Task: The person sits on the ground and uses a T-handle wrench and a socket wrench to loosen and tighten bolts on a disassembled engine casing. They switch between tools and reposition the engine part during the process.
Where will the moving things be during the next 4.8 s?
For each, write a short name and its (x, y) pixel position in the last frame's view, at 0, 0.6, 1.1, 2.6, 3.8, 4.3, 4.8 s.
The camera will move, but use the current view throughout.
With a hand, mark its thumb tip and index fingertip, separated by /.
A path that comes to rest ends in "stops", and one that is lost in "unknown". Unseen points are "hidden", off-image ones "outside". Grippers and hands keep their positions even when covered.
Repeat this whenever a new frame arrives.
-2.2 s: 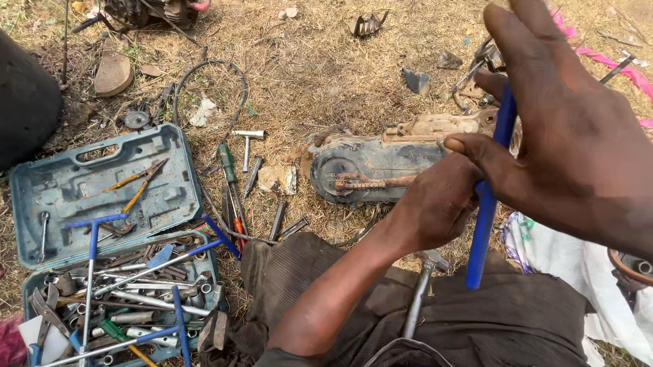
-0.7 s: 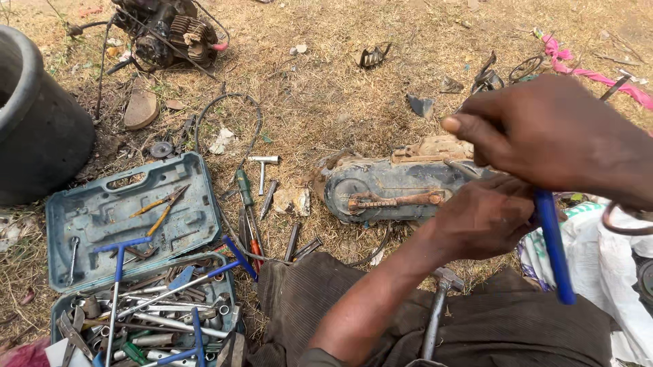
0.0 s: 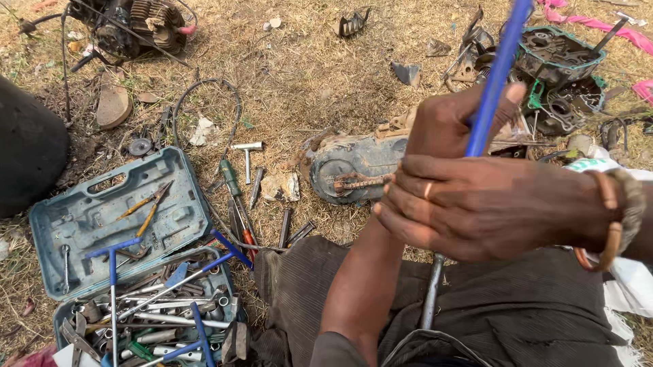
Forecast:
blue T-handle socket wrench: (475, 143) (453, 140) (486, 146) (492, 158) (481, 129) (474, 146) (470, 160)
left hand: (502, 119)/(488, 132) (491, 141)/(486, 148) (528, 142)/(512, 146) (515, 143)/(500, 148) (476, 152)/(486, 135) (452, 153)/(457, 131) (458, 158)/(457, 139)
right hand: (436, 227)/(400, 202) (486, 93)/(459, 42) (506, 53)/(492, 33) unknown

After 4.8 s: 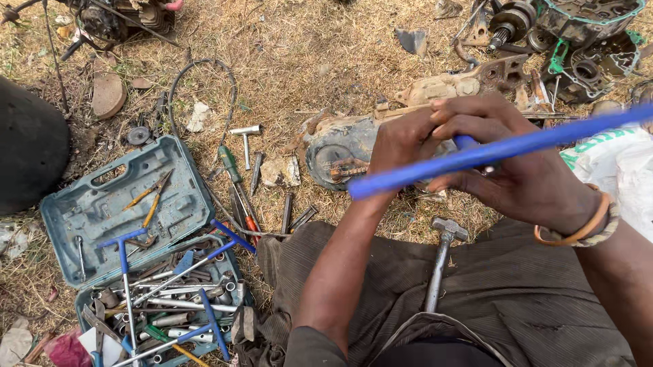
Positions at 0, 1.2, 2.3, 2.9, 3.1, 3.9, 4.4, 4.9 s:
blue T-handle socket wrench: (467, 146) (632, 279) (576, 283) (566, 282) (559, 280) (546, 281) (548, 280) outside
left hand: (457, 140)/(456, 120) (435, 110)/(424, 112) (426, 101)/(410, 106) (436, 104)/(412, 106) (433, 103)/(414, 106) (431, 103)/(414, 110) (425, 103)/(417, 110) (425, 114)/(436, 102)
right hand: (452, 162)/(448, 127) (614, 273)/(626, 271) (558, 281)/(564, 270) (549, 282)/(554, 270) (544, 281)/(551, 267) (532, 282)/(537, 269) (534, 280)/(538, 270) (651, 240)/outside

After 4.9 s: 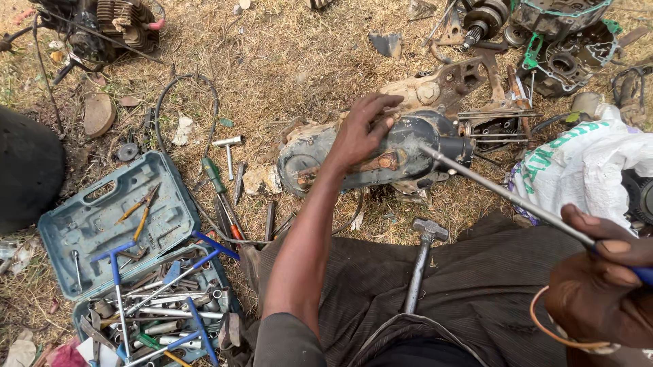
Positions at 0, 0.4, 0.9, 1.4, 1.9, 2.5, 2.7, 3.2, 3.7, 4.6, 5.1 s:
blue T-handle socket wrench: (582, 239) (483, 153) (425, 143) (432, 168) (471, 176) (570, 284) (569, 285) (586, 228) (476, 139) (438, 150) (432, 169)
left hand: (388, 120)/(398, 107) (398, 126)/(413, 112) (415, 126)/(422, 111) (413, 131)/(405, 108) (407, 128)/(398, 111) (394, 108)/(387, 112) (391, 106)/(385, 110) (385, 114)/(397, 110) (396, 119)/(408, 115) (399, 112)/(407, 115) (401, 112)/(410, 115)
right hand: (578, 241)/(608, 241) (457, 143)/(474, 140) (411, 150)/(416, 132) (402, 165)/(409, 142) (466, 178)/(464, 168) (570, 282)/(566, 274) (571, 285)/(568, 276) (597, 234)/(596, 219) (461, 148)/(474, 125) (418, 159)/(434, 131) (416, 162)/(432, 141)

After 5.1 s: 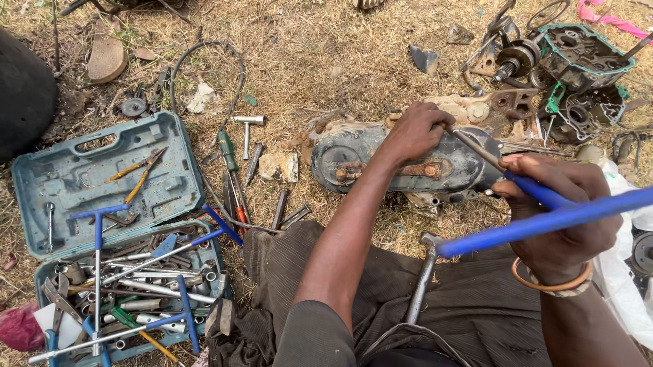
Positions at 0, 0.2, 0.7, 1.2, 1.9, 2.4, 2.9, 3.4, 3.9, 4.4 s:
blue T-handle socket wrench: (525, 183) (525, 175) (531, 177) (633, 245) (567, 320) (502, 309) (516, 338) (552, 245) (485, 132) (445, 132)
left hand: (441, 127)/(448, 131) (441, 127)/(448, 131) (441, 126)/(447, 130) (448, 123)/(441, 127) (443, 123)/(423, 123) (469, 97)/(449, 112) outside (468, 225)/(488, 205) (418, 134)/(426, 124) (396, 130)/(402, 116)
right hand: (504, 174)/(535, 156) (502, 177)/(540, 157) (510, 177)/(536, 154) (609, 258)/(637, 249) (548, 313)/(559, 304) (486, 310)/(489, 299) (507, 342)/(505, 321) outside/(652, 300) (486, 129)/(495, 157) (420, 179)/(447, 170)

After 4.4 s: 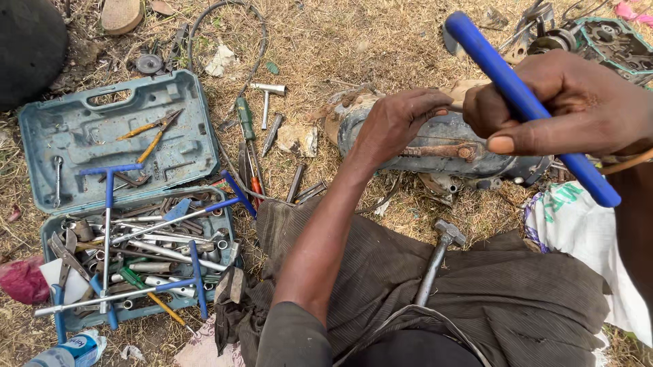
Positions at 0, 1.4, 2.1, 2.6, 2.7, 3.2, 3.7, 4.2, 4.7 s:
blue T-handle socket wrench: (500, 107) hidden (415, 142) (443, 108) (441, 117) (444, 113) (448, 118) (457, 119) (449, 118)
left hand: (436, 106)/(444, 92) (479, 96)/(418, 117) (386, 163)/(381, 139) (435, 114)/(433, 95) (442, 115)/(436, 95) (434, 117)/(434, 98) (432, 121)/(432, 108) (440, 121)/(435, 110) (436, 114)/(440, 104)
right hand: (484, 148)/(512, 141) (466, 134)/(488, 115) (402, 155)/(372, 111) (452, 119)/(433, 78) (437, 131)/(437, 94) (453, 125)/(448, 92) (444, 136)/(441, 107) (444, 128)/(447, 98) (451, 134)/(448, 104)

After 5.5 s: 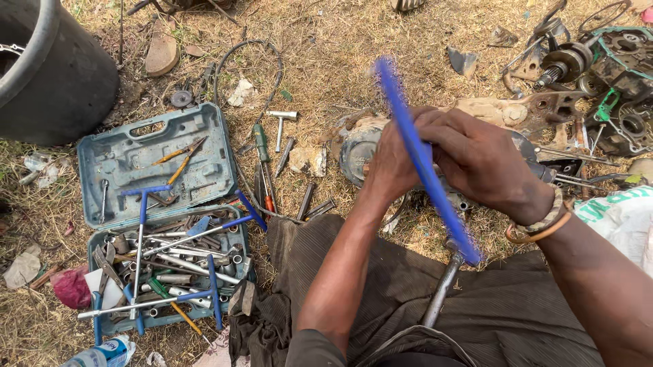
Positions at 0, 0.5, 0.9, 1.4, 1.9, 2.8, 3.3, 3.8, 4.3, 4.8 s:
blue T-handle socket wrench: (422, 153) (527, 137) (652, 287) (542, 297) (583, 342) (537, 294) (607, 320) (540, 228) (464, 123) (363, 133)
left hand: (423, 145)/(429, 122) (404, 116)/(400, 117) (408, 120)/(405, 121) (451, 133)/(443, 134) (589, 135)/(569, 125) (528, 138)/(512, 124) (540, 200)/(532, 183) (322, 128)/(333, 125) (337, 120)/(363, 116) (304, 113)/(328, 100)
right hand: (428, 156)/(417, 131) (503, 137)/(500, 133) (631, 277)/(626, 277) (525, 303)/(521, 291) (566, 348)/(553, 335) (534, 301)/(521, 294) outside/(590, 310) unknown

